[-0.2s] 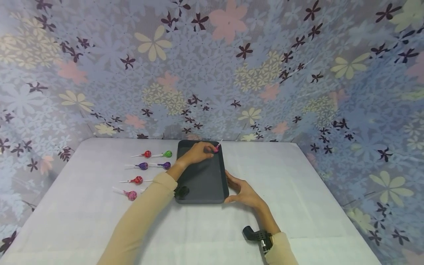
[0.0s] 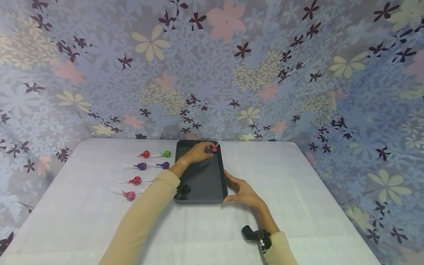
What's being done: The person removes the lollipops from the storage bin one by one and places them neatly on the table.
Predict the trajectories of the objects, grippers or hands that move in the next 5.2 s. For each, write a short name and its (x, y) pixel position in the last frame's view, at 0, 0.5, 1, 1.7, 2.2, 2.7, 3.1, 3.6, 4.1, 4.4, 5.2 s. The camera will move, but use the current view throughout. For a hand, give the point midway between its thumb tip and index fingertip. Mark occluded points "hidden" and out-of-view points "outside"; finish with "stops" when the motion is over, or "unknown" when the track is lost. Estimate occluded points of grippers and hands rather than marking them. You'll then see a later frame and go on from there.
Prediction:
pink lollipop: (215, 149) (215, 149) (214, 154) (208, 156) (209, 160) (209, 161) (208, 161) (205, 164) (205, 166) (204, 167) (194, 174)
left hand: (219, 150) (221, 150) (220, 153) (214, 157) (215, 160) (215, 161) (214, 161) (213, 165) (211, 167) (211, 167) (202, 174)

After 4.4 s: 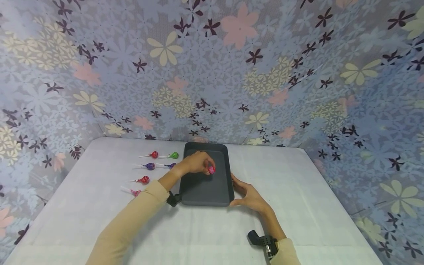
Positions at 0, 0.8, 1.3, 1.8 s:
pink lollipop: (211, 169) (202, 176) (193, 181) (178, 186)
left hand: (218, 170) (209, 176) (200, 181) (185, 187)

